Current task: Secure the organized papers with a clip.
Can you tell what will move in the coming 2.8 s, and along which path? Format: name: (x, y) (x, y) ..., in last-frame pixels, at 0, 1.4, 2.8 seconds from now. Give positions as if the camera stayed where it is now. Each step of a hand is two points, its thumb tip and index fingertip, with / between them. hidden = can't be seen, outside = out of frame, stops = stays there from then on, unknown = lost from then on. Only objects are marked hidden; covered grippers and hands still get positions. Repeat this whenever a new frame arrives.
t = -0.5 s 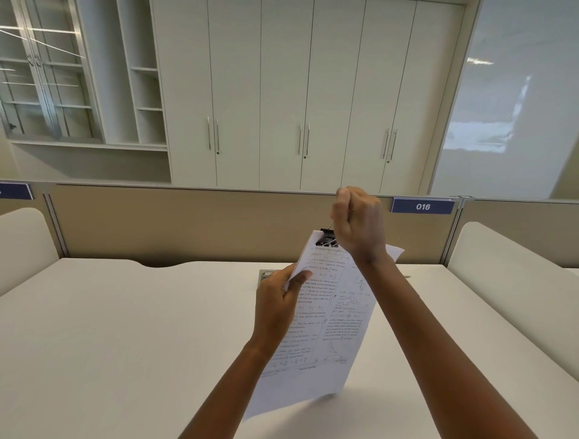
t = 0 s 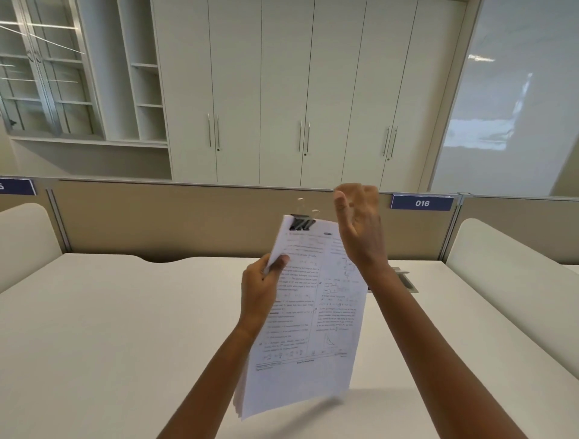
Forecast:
stack of printed papers: (306, 315) (275, 272) (219, 289)
black binder clip: (302, 222) (246, 225) (204, 254)
left hand: (284, 253)/(290, 261) (239, 307)/(240, 304) (183, 307)/(173, 304)
right hand: (337, 195)/(335, 192) (321, 323)/(318, 315) (234, 324)/(251, 316)

